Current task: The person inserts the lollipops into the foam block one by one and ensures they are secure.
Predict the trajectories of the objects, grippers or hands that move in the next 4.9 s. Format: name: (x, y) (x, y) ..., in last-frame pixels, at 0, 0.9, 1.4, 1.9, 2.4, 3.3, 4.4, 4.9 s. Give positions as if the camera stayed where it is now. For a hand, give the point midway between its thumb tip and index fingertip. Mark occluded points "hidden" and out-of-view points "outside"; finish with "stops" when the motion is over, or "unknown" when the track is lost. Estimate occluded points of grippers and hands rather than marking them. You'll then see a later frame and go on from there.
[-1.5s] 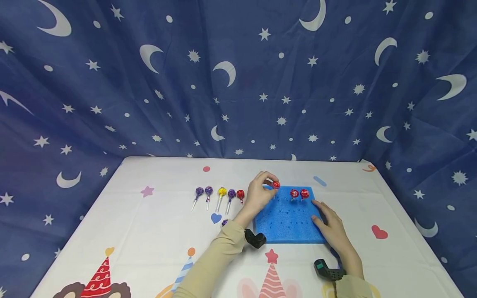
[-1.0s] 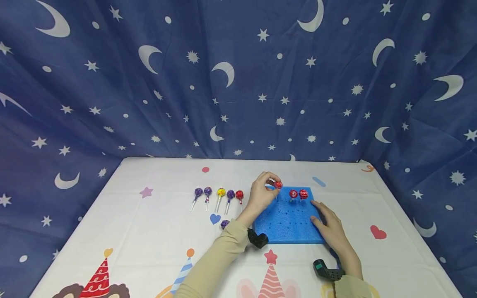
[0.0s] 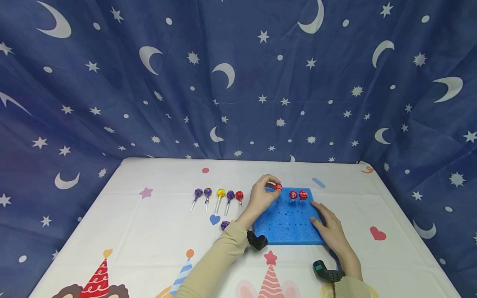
left hand: (279, 187) (279, 189) (274, 191) (264, 195) (253, 201) (231, 213) (226, 224) (228, 225)

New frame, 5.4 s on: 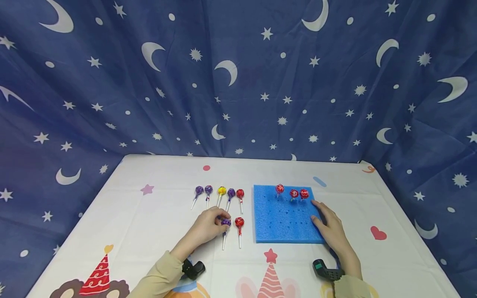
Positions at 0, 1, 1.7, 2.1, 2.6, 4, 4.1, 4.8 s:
purple lollipop: (226, 224) (225, 218) (231, 209) (238, 203) (252, 195) (263, 183) stops
left hand: (228, 223) (228, 217) (233, 209) (240, 201) (253, 195) (265, 182) stops

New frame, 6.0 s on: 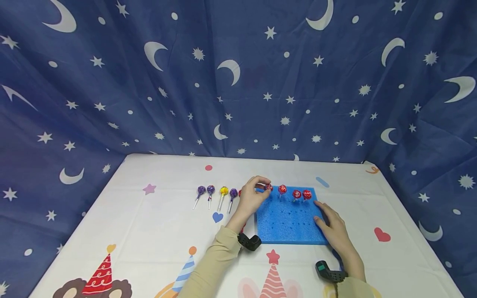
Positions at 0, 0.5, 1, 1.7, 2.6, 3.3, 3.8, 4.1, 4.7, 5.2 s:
left hand: (270, 186) (268, 184) (265, 184) (262, 193) (246, 212) (244, 220) (245, 222) (244, 223) (243, 223) (246, 219)

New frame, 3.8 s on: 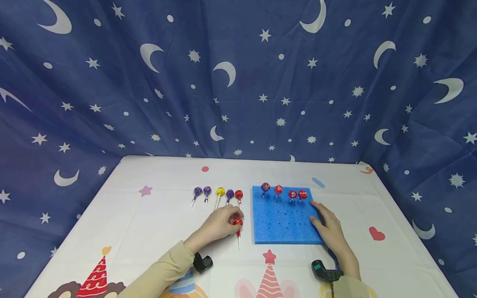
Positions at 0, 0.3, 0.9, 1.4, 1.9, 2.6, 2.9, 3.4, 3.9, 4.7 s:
red lollipop: (238, 223) (238, 224) (237, 224) (240, 220) (242, 212) (257, 206) (265, 205) (279, 203) (291, 202) (303, 201)
left hand: (241, 222) (241, 223) (239, 224) (242, 219) (244, 212) (259, 205) (268, 205) (281, 203) (294, 201) (306, 200)

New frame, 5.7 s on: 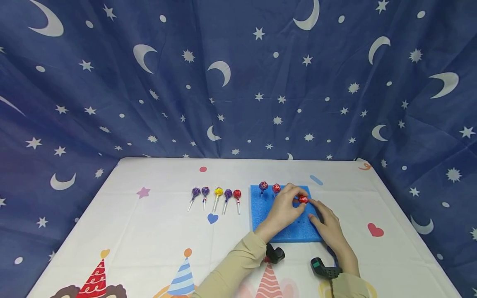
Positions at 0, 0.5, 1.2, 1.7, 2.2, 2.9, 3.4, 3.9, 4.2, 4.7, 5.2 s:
left hand: (305, 200) (305, 201) (305, 200) (304, 200) (302, 199) (287, 197) (269, 187) (255, 185) (247, 186) (239, 189) (239, 191)

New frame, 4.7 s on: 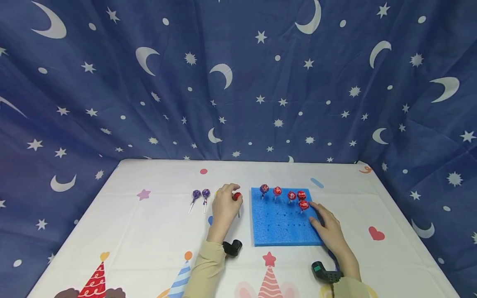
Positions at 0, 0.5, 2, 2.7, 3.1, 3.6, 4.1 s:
red lollipop: (237, 197) (238, 197) (240, 196) (243, 195) (249, 197) (259, 202) (267, 203)
left hand: (239, 192) (240, 194) (241, 193) (245, 194) (253, 196) (262, 201) (270, 202)

